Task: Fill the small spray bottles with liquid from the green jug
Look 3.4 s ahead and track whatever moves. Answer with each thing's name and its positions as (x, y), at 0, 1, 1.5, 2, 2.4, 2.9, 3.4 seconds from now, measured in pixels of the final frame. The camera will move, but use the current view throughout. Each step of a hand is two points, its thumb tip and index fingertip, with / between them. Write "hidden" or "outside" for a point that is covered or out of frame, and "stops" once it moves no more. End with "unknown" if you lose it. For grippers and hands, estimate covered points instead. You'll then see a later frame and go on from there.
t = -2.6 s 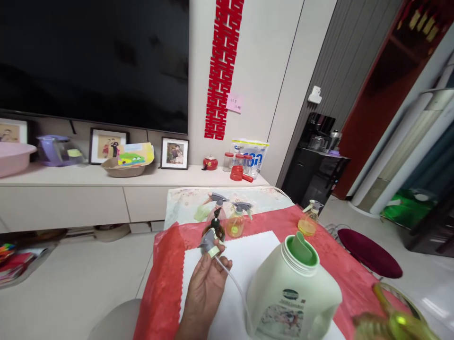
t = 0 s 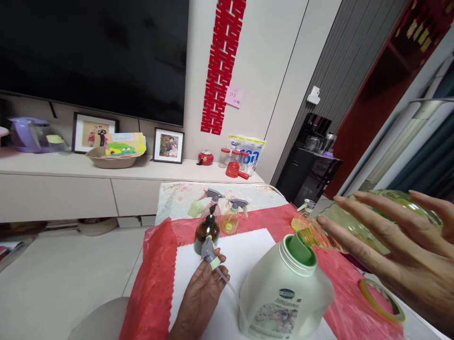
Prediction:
yellow ribbed spray bottle: (362, 225) outside outside outside outside outside outside
grey spray head with tube: (209, 252) (200, 249) (186, 263) (213, 299) (215, 311) (206, 320) (199, 313)
left hand: (212, 264)/(216, 253) (202, 252)/(204, 245) (187, 265)/(192, 254) (220, 328)/(226, 297) outside/(230, 310) outside/(230, 334) (211, 326)/(230, 339)

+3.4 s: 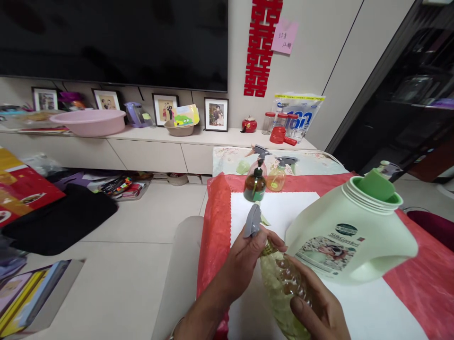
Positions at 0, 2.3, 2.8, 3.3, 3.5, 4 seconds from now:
yellow ribbed spray bottle: (284, 288) (273, 271) (273, 267) (274, 271) (276, 274) (278, 278)
grey spray head with tube: (254, 222) (238, 211) (237, 211) (238, 210) (244, 210) (244, 211)
left hand: (264, 231)/(280, 244) (251, 216)/(256, 231) (250, 215)/(257, 229) (251, 213)/(258, 229) (254, 216)/(267, 236) (254, 217)/(267, 236)
right hand: (292, 294)/(284, 258) (297, 298)/(288, 259) (287, 289)/(293, 257) (284, 299)/(294, 259) (302, 280)/(271, 271) (302, 288)/(279, 263)

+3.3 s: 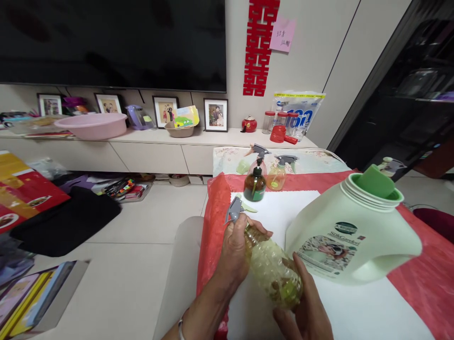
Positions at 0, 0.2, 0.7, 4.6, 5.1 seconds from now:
yellow ribbed spray bottle: (274, 270) (276, 273) (278, 278) (276, 187) (276, 187)
grey spray head with tube: (236, 210) (242, 210) (242, 210) (276, 159) (276, 159)
left hand: (249, 212)/(256, 228) (253, 215)/(265, 235) (252, 217)/(266, 235) (284, 219)/(289, 216) (281, 226)/(290, 220)
right hand: (283, 299)/(294, 259) (302, 280)/(271, 271) (302, 287)/(280, 262) unknown

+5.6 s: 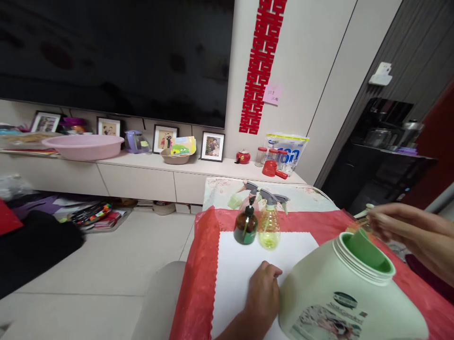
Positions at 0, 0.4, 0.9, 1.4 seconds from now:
left hand: (270, 281)/(281, 276) (269, 287)/(283, 280) (276, 289)/(287, 284) (275, 292)/(287, 285)

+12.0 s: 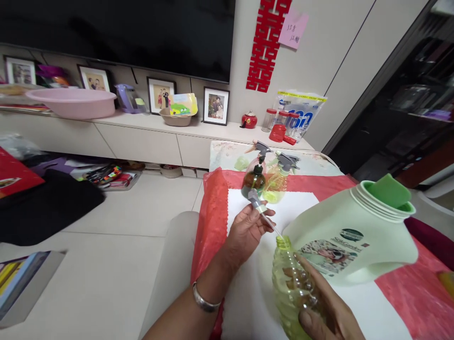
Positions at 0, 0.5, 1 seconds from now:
yellow ribbed spray bottle: hidden (282, 271) (276, 265)
grey spray head with tube: (256, 200) (266, 207) (260, 204)
left hand: (261, 210)/(265, 204) (270, 221)/(277, 215) (261, 211)/(269, 217)

